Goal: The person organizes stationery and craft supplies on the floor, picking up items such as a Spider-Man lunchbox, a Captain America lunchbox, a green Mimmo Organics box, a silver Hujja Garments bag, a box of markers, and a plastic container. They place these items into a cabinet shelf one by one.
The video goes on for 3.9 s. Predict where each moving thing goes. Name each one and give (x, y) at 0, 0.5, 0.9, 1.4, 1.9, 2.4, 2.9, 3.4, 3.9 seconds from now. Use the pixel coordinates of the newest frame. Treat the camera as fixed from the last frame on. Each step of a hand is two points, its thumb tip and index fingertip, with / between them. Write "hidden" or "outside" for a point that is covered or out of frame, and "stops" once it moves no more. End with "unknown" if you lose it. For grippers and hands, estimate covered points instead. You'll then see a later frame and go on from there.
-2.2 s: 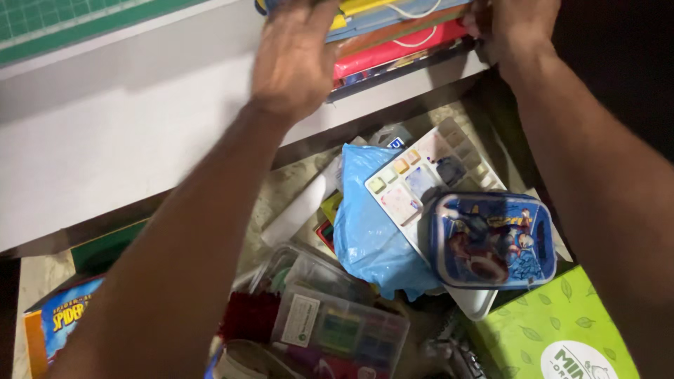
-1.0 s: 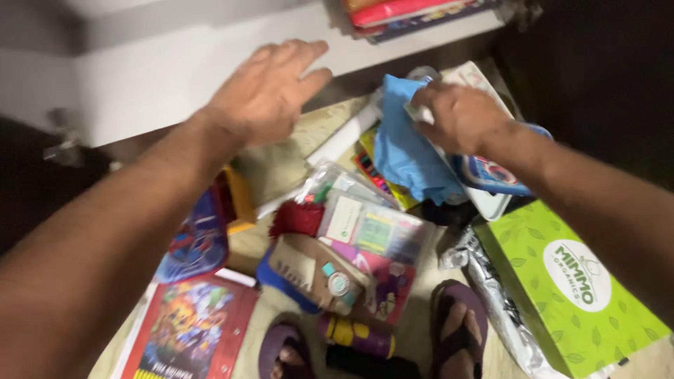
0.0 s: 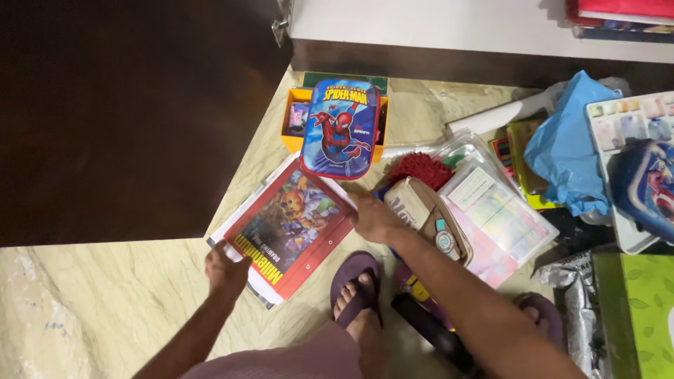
red drawing file with papers: (284, 232) (274, 227) (278, 235) (279, 235) (278, 239) (276, 248) (307, 183) (453, 91) (571, 75)
left hand: (251, 258)/(222, 240) (244, 263)/(230, 262) (244, 263)/(239, 262) (254, 265)/(225, 259) (255, 266)/(225, 257) (248, 270)/(211, 269) (264, 228)/(261, 203) (415, 81)/(418, 52) (528, 55)/(526, 37)
right hand: (351, 217)/(350, 192) (333, 221)/(333, 193) (327, 224)/(337, 220) (328, 229)/(344, 202) (321, 230)/(344, 201) (308, 245)/(311, 228) (392, 202)/(386, 180) (512, 146)/(522, 116) outside/(643, 131)

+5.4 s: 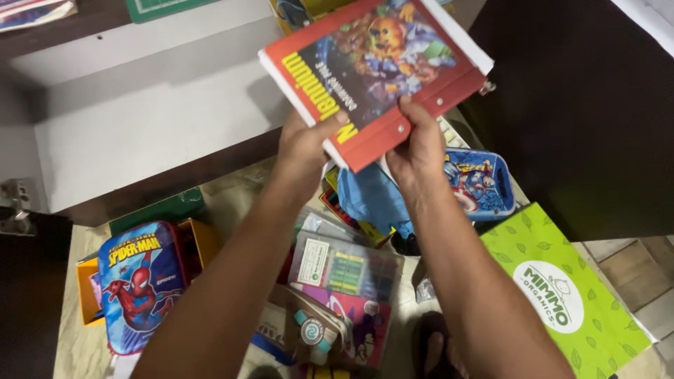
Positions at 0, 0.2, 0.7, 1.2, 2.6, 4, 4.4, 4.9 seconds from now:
red drawing file with papers: (377, 72) (389, 42) (387, 13) (351, 4) (377, 9) (382, 4) stops
left hand: (338, 109)/(339, 86) (348, 73)/(350, 56) outside outside (328, 22)/outside (120, 333)/(133, 286) outside outside
right hand: (404, 100)/(405, 92) (411, 60)/(410, 53) outside outside outside (239, 261)/(207, 254) (200, 377)/(179, 364) (212, 344)/(201, 312)

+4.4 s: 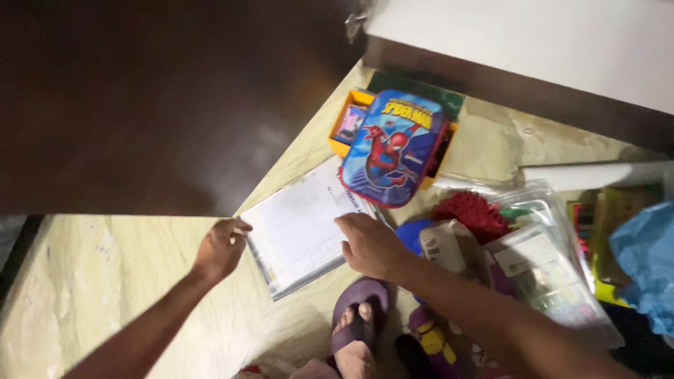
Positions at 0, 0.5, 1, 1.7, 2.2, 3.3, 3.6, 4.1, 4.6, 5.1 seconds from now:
clear document folder with white sheets: (305, 226) (299, 235) (295, 243) (318, 199) (639, 115) outside outside outside outside outside
left hand: (241, 237)/(248, 227) (260, 261)/(259, 254) (255, 261)/(247, 257) (239, 240)/(238, 215) (489, 111)/(477, 73) outside outside outside outside outside
right hand: (345, 244)/(340, 221) (352, 225)/(365, 198) (330, 245)/(340, 233) (404, 209)/(402, 181) outside outside outside outside outside outside

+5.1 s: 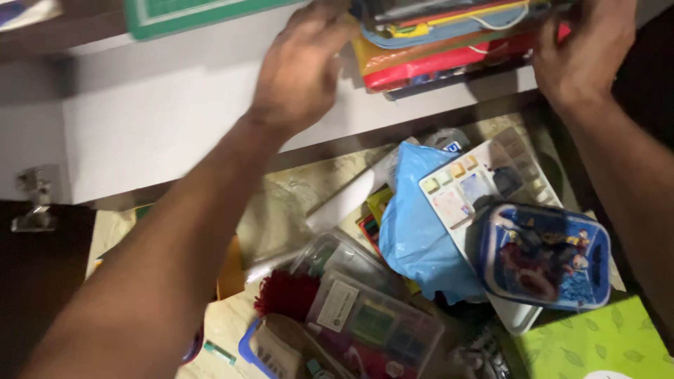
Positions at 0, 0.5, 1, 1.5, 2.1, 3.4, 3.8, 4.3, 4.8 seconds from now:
Spider-Man case: (194, 342) (194, 342) (194, 342) (128, 317) (220, 288) (343, 328) stops
left hand: (331, 59)/(354, 26) (187, 178)/(196, 165) (107, 269)/(104, 259) (134, 315)/(124, 311) (202, 363)/(211, 340) (138, 297)/(154, 282) (143, 300)/(137, 274) (145, 315)/(158, 299) (184, 265)/(171, 258)
right hand: (563, 30)/(573, 9) (423, 107)/(431, 106) (376, 103)/(378, 92) (234, 296)/(231, 278) (248, 284)/(244, 256) (309, 265)/(315, 238) (281, 257)/(266, 228) (272, 271)/(258, 254) (322, 192)/(313, 169)

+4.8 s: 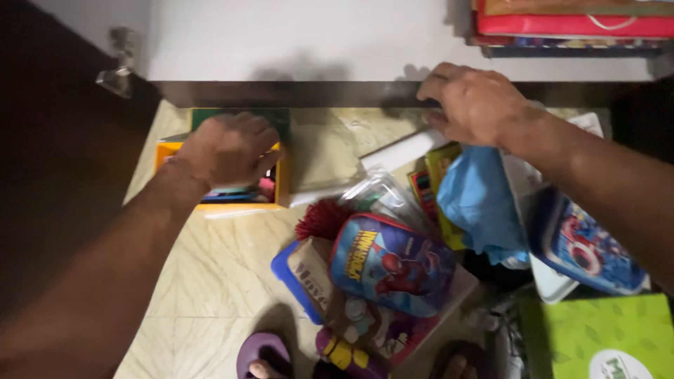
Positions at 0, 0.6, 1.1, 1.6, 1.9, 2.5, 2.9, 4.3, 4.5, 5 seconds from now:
Spider-Man case: (393, 265) (393, 265) (393, 265) (393, 265) (413, 269) (398, 248) (383, 211) (396, 262) (406, 274) (331, 227)
Captain America case: (590, 244) (590, 244) (590, 244) (590, 244) (590, 244) (604, 235) (607, 223) (432, 221) (439, 219) (388, 182)
left hand: (278, 154)/(267, 145) (413, 158)/(402, 146) (445, 180)/(444, 165) (403, 285)/(451, 231) (398, 285)/(426, 229) (405, 254)/(415, 223) (384, 203)/(393, 176) (378, 208)/(400, 199) (368, 200)/(403, 189) (367, 179)/(369, 163)
right hand: (429, 119)/(424, 95) (530, 163)/(517, 141) (588, 231)/(596, 218) (494, 294)/(501, 262) (451, 284)/(468, 254) (559, 274)/(621, 218) (580, 261)/(630, 219) (460, 240)/(505, 193) (468, 235)/(475, 220) (443, 230)/(451, 209)

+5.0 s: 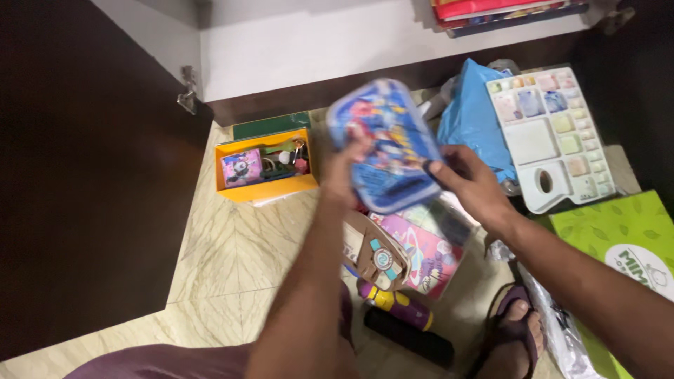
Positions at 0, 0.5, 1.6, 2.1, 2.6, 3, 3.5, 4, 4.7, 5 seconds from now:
Spider-Man case: (343, 197) (279, 172) (267, 195) stops
Captain America case: (383, 145) (250, 148) (252, 154) stops
clear Camel oil pastel box: (421, 244) (421, 244) (430, 230) (497, 249) (430, 260) (437, 251) stops
white paint palette: (550, 139) (550, 139) (550, 139) (550, 139) (550, 139) (537, 118) (571, 89) (537, 104) (434, 213) (430, 212)
blue plastic bag: (472, 121) (472, 121) (472, 121) (472, 121) (472, 121) (472, 121) (486, 111) (412, 144) (356, 167) (361, 162)
left hand: (367, 143)/(366, 134) (233, 144)/(242, 140) (406, 191)/(402, 167) (458, 259)/(465, 242) (412, 259)/(415, 249) (426, 166)/(408, 171) (442, 127)/(432, 125) (364, 150)/(361, 143) (323, 154)/(324, 150) (381, 143)/(381, 133)
right hand: (433, 166)/(437, 156) (491, 162)/(500, 139) (473, 219)/(467, 213) (544, 208)/(533, 205) (493, 201)/(503, 210) (504, 198)/(528, 150) (594, 138)/(602, 104) (614, 182)/(610, 144) (464, 297)/(452, 265) (488, 193)/(499, 158)

